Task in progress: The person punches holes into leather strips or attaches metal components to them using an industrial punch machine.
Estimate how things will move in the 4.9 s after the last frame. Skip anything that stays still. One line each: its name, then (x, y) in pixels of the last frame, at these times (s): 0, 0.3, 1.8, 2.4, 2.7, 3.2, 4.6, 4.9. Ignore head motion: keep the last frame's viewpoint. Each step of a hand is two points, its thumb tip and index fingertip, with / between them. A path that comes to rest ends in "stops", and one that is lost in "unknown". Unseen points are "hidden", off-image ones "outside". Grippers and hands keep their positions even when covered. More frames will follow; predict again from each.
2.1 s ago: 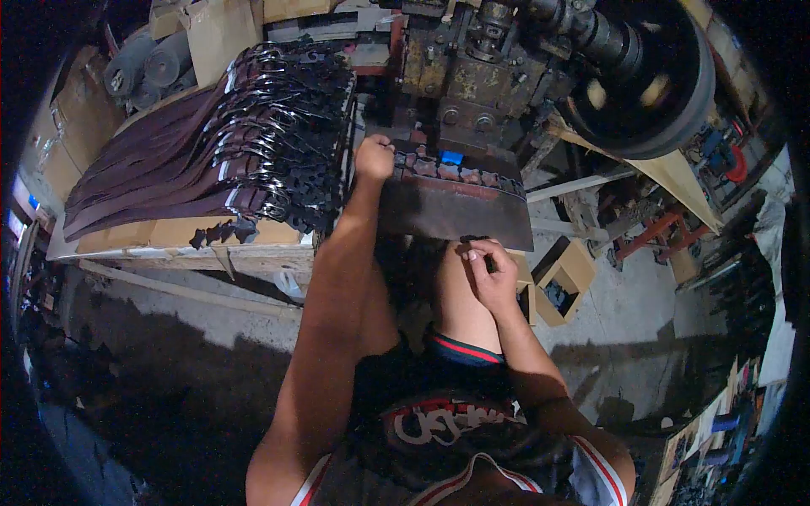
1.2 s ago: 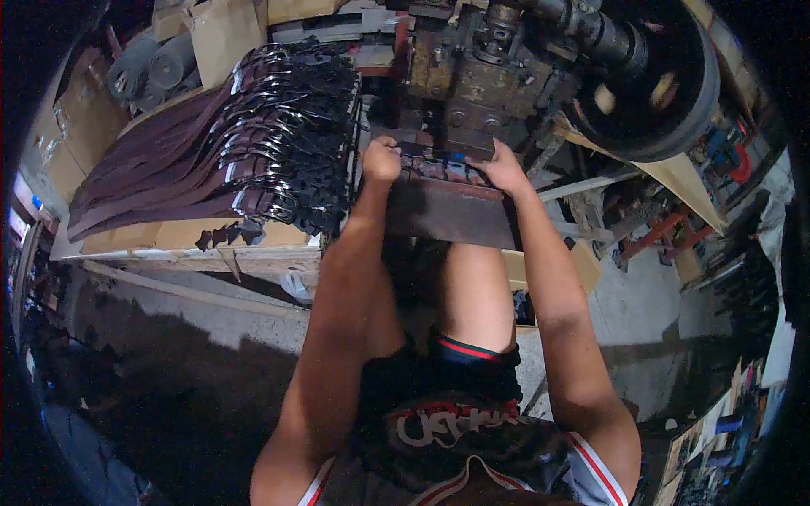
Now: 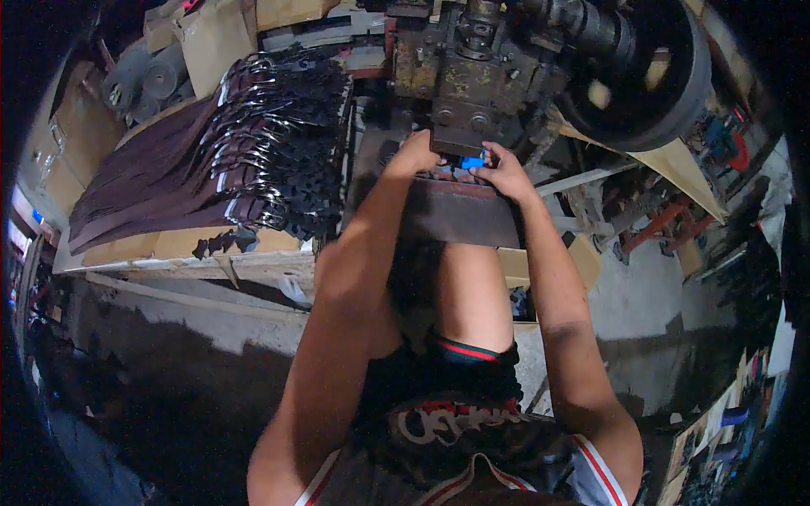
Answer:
blue cutting die: (473, 162) (473, 161) (466, 161) (467, 161) (467, 160) (466, 160) (451, 159) (451, 159)
left hand: (440, 159)/(441, 142) (408, 132)/(400, 132) (389, 155)/(378, 141) (389, 154)/(377, 141) (389, 155)/(378, 140) (389, 154)/(378, 140) (365, 148)/(364, 140) (365, 148)/(364, 140)
right hand: (474, 172)/(479, 146) (474, 171)/(478, 146) (476, 171)/(479, 139) (473, 168)/(479, 140) (474, 168)/(480, 141) (477, 169)/(480, 139) (514, 162)/(518, 148) (528, 168)/(534, 158)

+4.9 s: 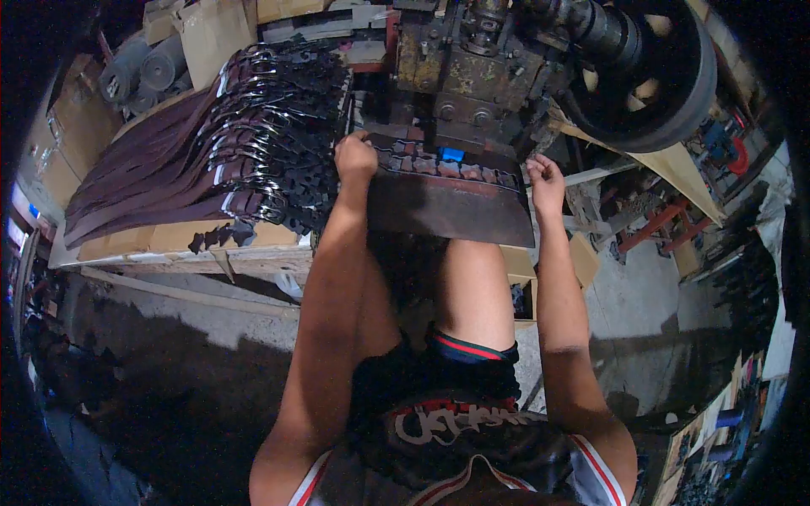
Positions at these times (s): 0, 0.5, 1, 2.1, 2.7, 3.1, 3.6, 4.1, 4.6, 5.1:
blue cutting die: (452, 154) (451, 155) (493, 145) (479, 153) (477, 153) (476, 155) stops
left hand: (366, 142)/(365, 134) (367, 142)/(365, 133) (361, 144)/(360, 132) (457, 160)/(450, 135) (418, 126)/(415, 123) (376, 131)/(373, 129) (369, 159)/(356, 155) (360, 154)/(359, 153) stops
right hand: (530, 165)/(535, 156) (465, 158)/(470, 135) (484, 155)/(490, 137) (475, 160)/(484, 141) (474, 160)/(483, 140) (474, 162)/(483, 138) (473, 166)/(477, 140) (475, 163)/(479, 143) (487, 166)/(487, 135) (479, 168)/(481, 140)

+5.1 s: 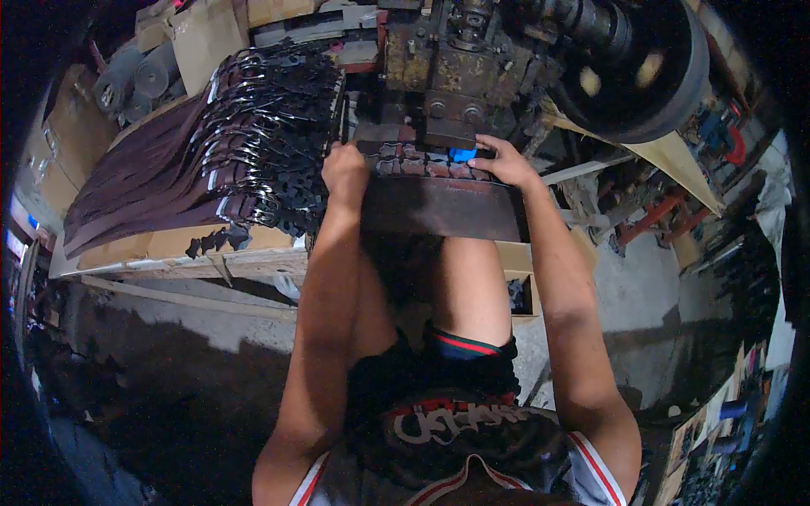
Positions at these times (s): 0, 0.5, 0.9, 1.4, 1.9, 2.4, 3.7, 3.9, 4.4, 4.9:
blue cutting die: (463, 154) (463, 154) (462, 154) (449, 157) (450, 157) (448, 157) (445, 160) (445, 160) (446, 158) (514, 167)
left hand: (352, 155)/(353, 154) (351, 154)/(352, 152) (350, 154)/(350, 154) (338, 143)/(338, 143) (389, 159)/(390, 144) (411, 174)/(416, 161) (403, 173)/(404, 166) (403, 172)/(404, 165) (404, 172)/(404, 166) (406, 167)/(402, 156)
right hand: (472, 164)/(473, 137) (467, 162)/(470, 134) (472, 160)/(475, 134) (468, 168)/(470, 146) (469, 167)/(472, 146) (469, 169)/(472, 149) (540, 207)/(542, 203) (550, 216)/(553, 212) (458, 166)/(463, 143) (523, 169)/(515, 172)

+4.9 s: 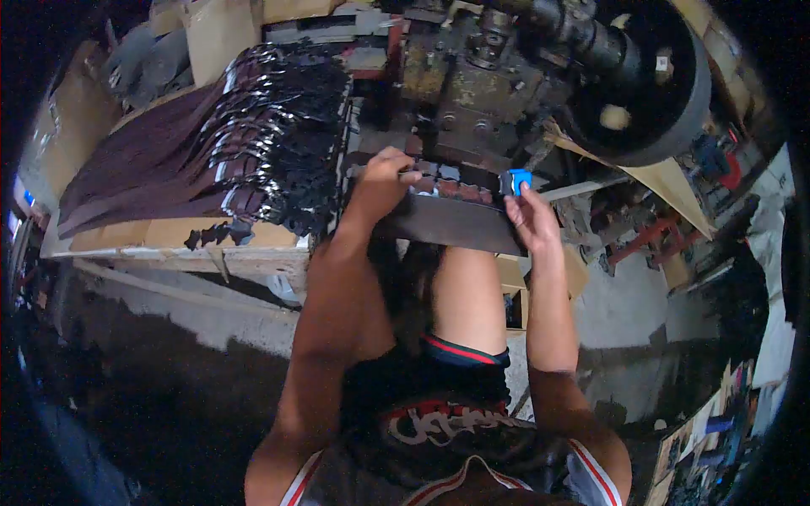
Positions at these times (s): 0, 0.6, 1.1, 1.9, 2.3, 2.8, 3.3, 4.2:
blue cutting die: (518, 182) (515, 215) (557, 254) (596, 304) (497, 169) (464, 172) stops
small dark leather cutout: hidden (504, 217) (494, 240) hidden hidden hidden hidden hidden
left hand: (415, 176)/(412, 165) (503, 227)/(509, 204) (506, 249)/(500, 239) (525, 256)/(527, 236) (386, 176)/(381, 162) (381, 175)/(376, 160) stops
right hand: (526, 185)/(518, 187) (529, 222)/(504, 214) (566, 264)/(551, 258) (596, 312)/(589, 309) (494, 180)/(500, 156) (463, 179)/(473, 155) (467, 182)/(471, 162) (477, 187)/(476, 155)

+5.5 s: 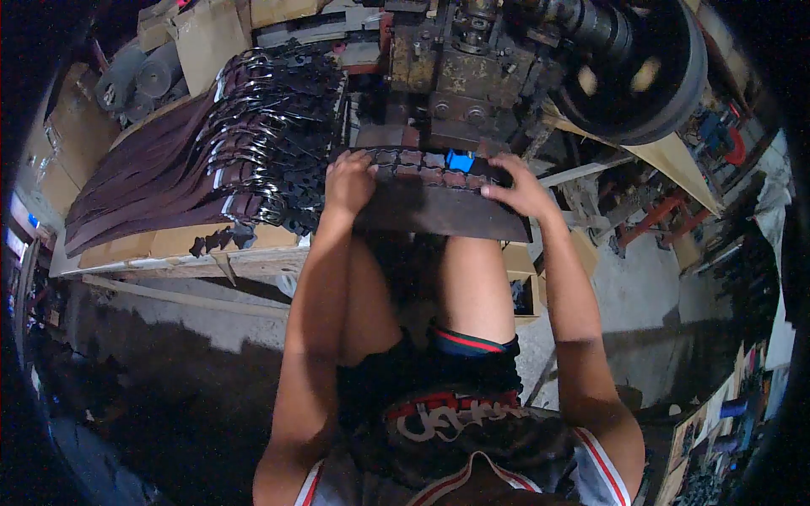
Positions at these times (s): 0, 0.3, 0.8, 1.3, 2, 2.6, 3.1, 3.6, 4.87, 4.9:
blue cutting die: (459, 161) (459, 161) (459, 161) (459, 161) (459, 161) (459, 161) (459, 161) (459, 161) (496, 166) (496, 172)
left hand: (373, 167)/(370, 158) (372, 167)/(370, 157) (381, 168)/(388, 151) (385, 177)/(395, 159) (365, 169)/(379, 159) (366, 172)/(376, 159) (365, 172)/(377, 159) (365, 170)/(378, 160) (388, 162)/(395, 151) (396, 161)/(402, 150)
right hand: (491, 186)/(491, 165) (506, 190)/(509, 183) (494, 194)/(495, 184) (493, 193)/(493, 184) (495, 198)/(500, 193) (494, 195)/(499, 192) (495, 196)/(499, 192) (497, 196)/(500, 192) (492, 180)/(498, 159) (492, 184)/(498, 162)

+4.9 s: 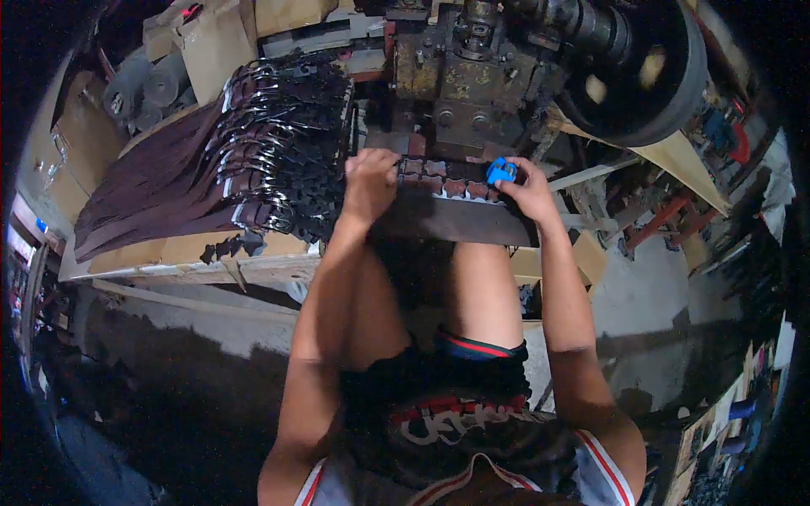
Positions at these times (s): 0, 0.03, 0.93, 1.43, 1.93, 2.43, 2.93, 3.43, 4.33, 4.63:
blue cutting die: (501, 172) (502, 177) (485, 223) (485, 223) (485, 223) (485, 223) (485, 223) hidden hidden hidden
small hide-shaped leather cutout: hidden hidden (467, 172) (466, 171) (491, 163) (536, 206) (551, 227) (538, 231) (532, 223) (528, 214)
left hand: (394, 170)/(401, 159) (402, 169)/(407, 158) (448, 168)/(452, 170) (452, 177)/(455, 166) (454, 180)/(455, 165) (481, 211)/(484, 189) (525, 200)/(534, 201) (524, 222)/(524, 225) (530, 210)/(532, 215) (525, 206)/(530, 211)
right hand: (498, 186)/(503, 164) (498, 189)/(503, 167) (469, 169)/(474, 168) (469, 166)/(474, 167) (493, 156)/(494, 158) (539, 210)/(546, 206) (556, 230)/(563, 215) (537, 232)/(551, 211) (537, 229)/(541, 215) (531, 235)/(537, 229)

